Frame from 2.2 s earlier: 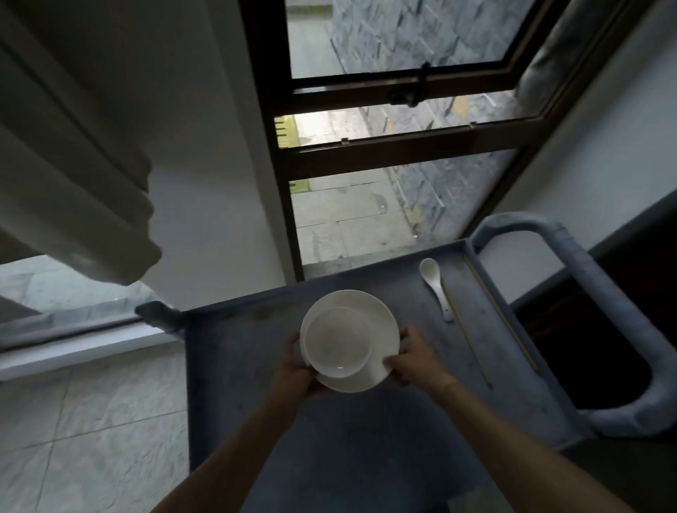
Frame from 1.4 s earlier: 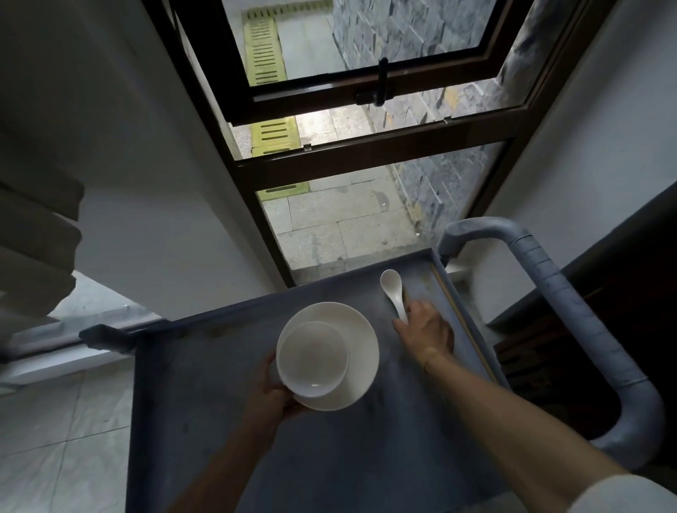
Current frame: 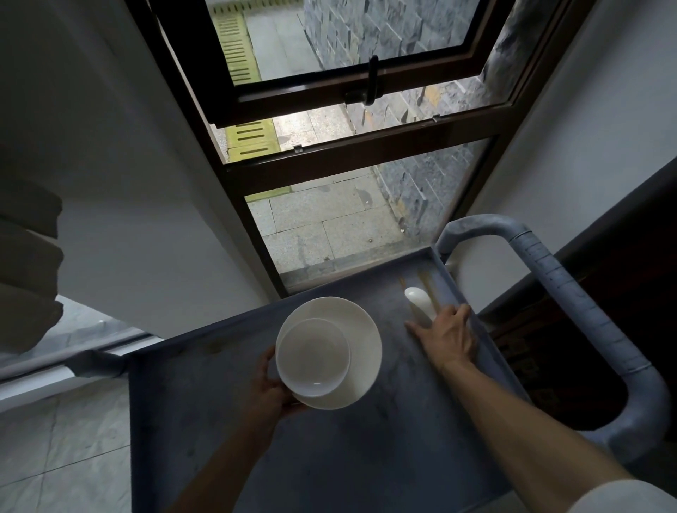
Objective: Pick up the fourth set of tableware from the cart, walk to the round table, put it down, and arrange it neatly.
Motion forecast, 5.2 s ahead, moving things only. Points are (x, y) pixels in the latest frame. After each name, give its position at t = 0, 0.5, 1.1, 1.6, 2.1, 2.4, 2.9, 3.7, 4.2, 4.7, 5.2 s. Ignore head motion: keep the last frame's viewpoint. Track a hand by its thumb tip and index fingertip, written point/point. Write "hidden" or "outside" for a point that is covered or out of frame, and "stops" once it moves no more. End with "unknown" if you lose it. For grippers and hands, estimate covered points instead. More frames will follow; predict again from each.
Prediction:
white plate: (330, 352) (329, 359) (361, 379) (493, 468) outside outside hidden hidden hidden hidden hidden
small white bowl: (313, 356) (313, 363) (344, 377) (477, 454) outside outside hidden hidden hidden hidden hidden
white ceramic soup spoon: (422, 304) (396, 321) (444, 344) (632, 496) outside hidden hidden hidden hidden hidden hidden
pair of wooden chopsticks: (442, 328) (423, 337) (449, 381) (566, 501) outside outside hidden hidden hidden hidden hidden
left hand: (295, 400)/(287, 349) (295, 404)/(285, 353) (321, 407)/(317, 357) (437, 473)/(455, 417) outside outside unknown
right hand: (409, 321)/(442, 319) (411, 333)/(421, 323) (432, 343)/(426, 350) (572, 478)/(567, 483) outside outside unknown

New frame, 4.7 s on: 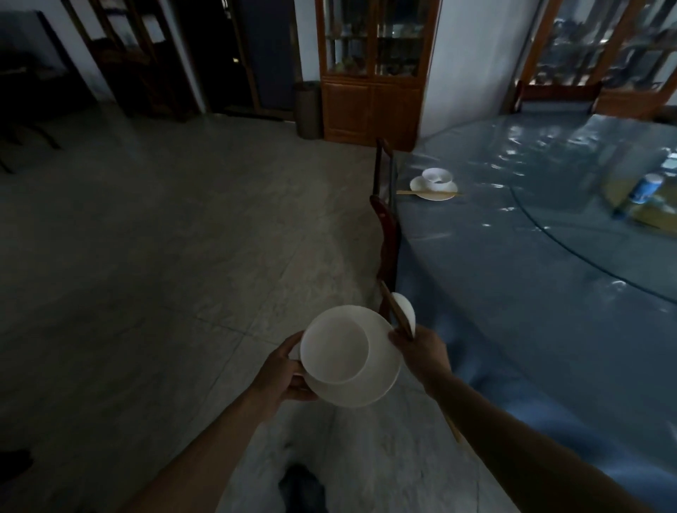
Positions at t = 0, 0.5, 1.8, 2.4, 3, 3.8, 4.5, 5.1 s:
white plate: (351, 356) (303, 263) (326, 140) (344, 112) (382, 91) (433, 78) (503, 71) (554, 78)
small white bowl: (334, 349) (291, 257) (319, 135) (338, 108) (377, 89) (430, 76) (502, 71) (555, 78)
white ceramic soup spoon: (405, 313) (346, 235) (355, 128) (370, 104) (406, 84) (456, 74) (526, 69) (573, 76)
pair of wooden chopsticks: (420, 359) (352, 267) (356, 145) (367, 117) (403, 95) (447, 83) (511, 78) (554, 84)
left hand: (308, 368)/(313, 335) (268, 263)/(273, 244) (306, 139)/(312, 129) (328, 109)/(332, 103) (367, 91)/(373, 85) (420, 75)/(427, 73) (495, 68)/(502, 63) (551, 72)/(555, 73)
right hand: (393, 332)/(395, 334) (334, 246)/(337, 249) (346, 134)/(349, 138) (361, 109)/(363, 113) (398, 89)/(399, 91) (447, 78)/(447, 79) (517, 71)/(517, 74) (563, 79)/(559, 81)

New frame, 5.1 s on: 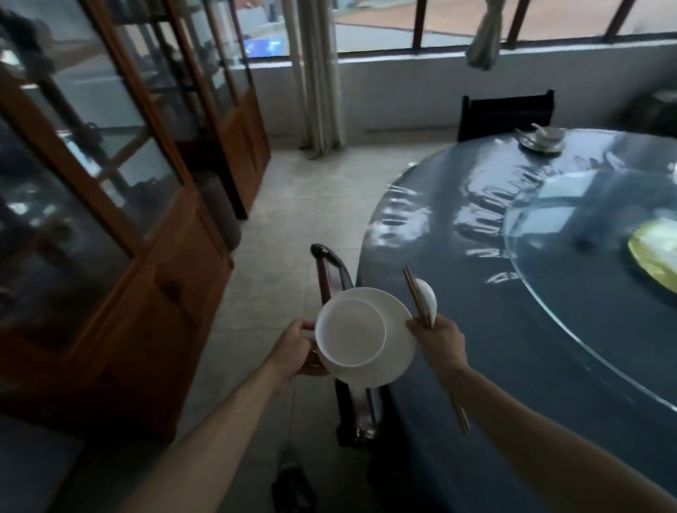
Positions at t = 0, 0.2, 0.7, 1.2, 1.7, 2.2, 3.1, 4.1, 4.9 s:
white plate: (366, 337) (377, 312) (408, 314) (419, 334) (422, 339) (428, 342) (428, 324) stops
small white bowl: (351, 332) (363, 306) (399, 302) (412, 320) (418, 323) (426, 326) (426, 307) stops
white ceramic soup spoon: (427, 300) (440, 290) (473, 325) (476, 361) (467, 376) (474, 380) (432, 310) (418, 320) (417, 320)
pair of wooden chopsticks: (436, 347) (436, 331) (445, 347) (446, 382) (437, 387) (444, 382) (429, 335) (414, 351) (427, 347)
left hand: (315, 338)/(322, 329) (327, 300)/(335, 295) (375, 281)/(378, 278) (400, 297)/(406, 295) (417, 300)/(424, 299) (421, 298)/(427, 297) (430, 308)/(423, 313) (409, 322)/(406, 323) (399, 354)/(395, 358)
right hand: (412, 321)/(413, 330) (418, 303)/(418, 312) (440, 319)/(438, 321) (446, 351)/(446, 354) (440, 361)/(438, 364) (460, 363)/(446, 370) (429, 311)/(430, 320) (427, 330)/(417, 336) (438, 339)/(429, 336)

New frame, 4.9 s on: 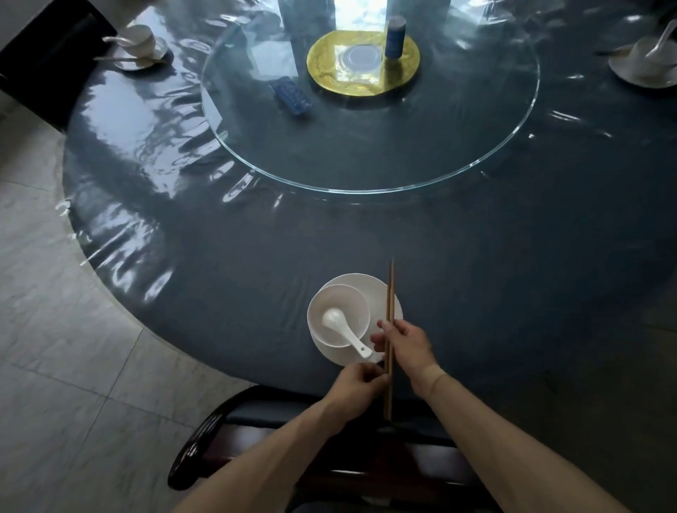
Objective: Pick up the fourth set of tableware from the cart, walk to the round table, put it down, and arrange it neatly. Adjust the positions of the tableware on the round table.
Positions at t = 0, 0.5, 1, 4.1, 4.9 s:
pair of wooden chopsticks: (390, 338) (380, 341) (377, 336) stops
left hand: (389, 377)/(392, 384) (382, 373)/(383, 385) (374, 375)/(379, 380) unknown
right hand: (385, 322)/(376, 328) (381, 366)/(376, 370) (377, 367)/(379, 370) unknown

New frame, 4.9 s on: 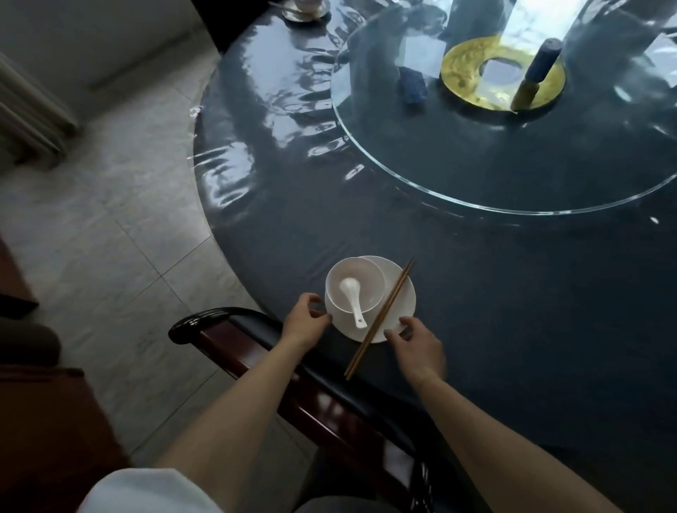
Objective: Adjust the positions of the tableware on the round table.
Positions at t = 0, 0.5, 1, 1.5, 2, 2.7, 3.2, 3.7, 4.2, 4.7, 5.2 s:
left hand: (333, 313)/(323, 301) (327, 314)/(325, 294) (327, 312)/(326, 292) (328, 310)/(322, 296) (342, 327)/(339, 333) (353, 336)/(348, 341) (435, 374)/(422, 374) outside outside outside outside
right hand: (390, 326)/(401, 316) (395, 328)/(397, 317) (392, 328)/(395, 317) (390, 322)/(393, 316) (379, 316)/(379, 323) (380, 313)/(381, 321) (455, 329)/(457, 330) outside outside outside outside

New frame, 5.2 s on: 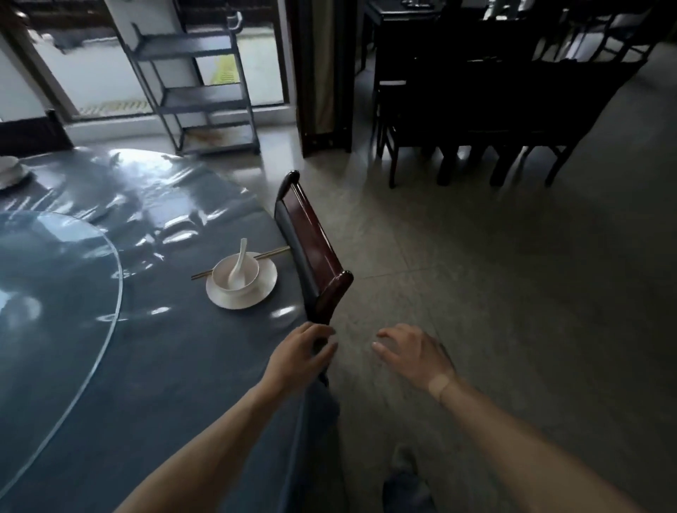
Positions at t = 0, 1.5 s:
left hand: (338, 337)/(337, 328) (235, 293)/(231, 295)
right hand: (377, 338)/(380, 329) (257, 217)/(263, 226)

